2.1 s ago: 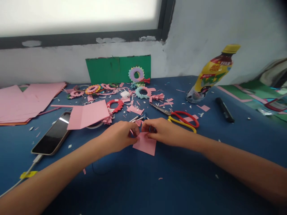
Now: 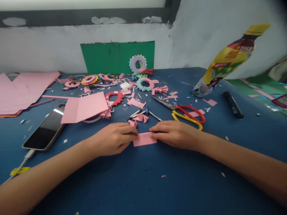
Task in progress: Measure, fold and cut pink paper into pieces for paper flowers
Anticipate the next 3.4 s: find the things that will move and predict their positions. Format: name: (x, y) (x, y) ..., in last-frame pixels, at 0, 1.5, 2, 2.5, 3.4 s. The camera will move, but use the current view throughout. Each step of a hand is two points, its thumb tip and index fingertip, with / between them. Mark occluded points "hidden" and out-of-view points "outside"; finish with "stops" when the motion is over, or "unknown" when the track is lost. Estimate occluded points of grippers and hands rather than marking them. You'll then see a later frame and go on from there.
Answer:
left hand: (131, 138)/(139, 141) (133, 145)/(140, 143) (123, 146)/(133, 143) (139, 139)/(139, 140) (142, 136)/(143, 140)
right hand: (157, 136)/(152, 139) (149, 143)/(144, 136) (154, 140)/(154, 136) (149, 141)/(146, 134) (151, 136)/(148, 138)

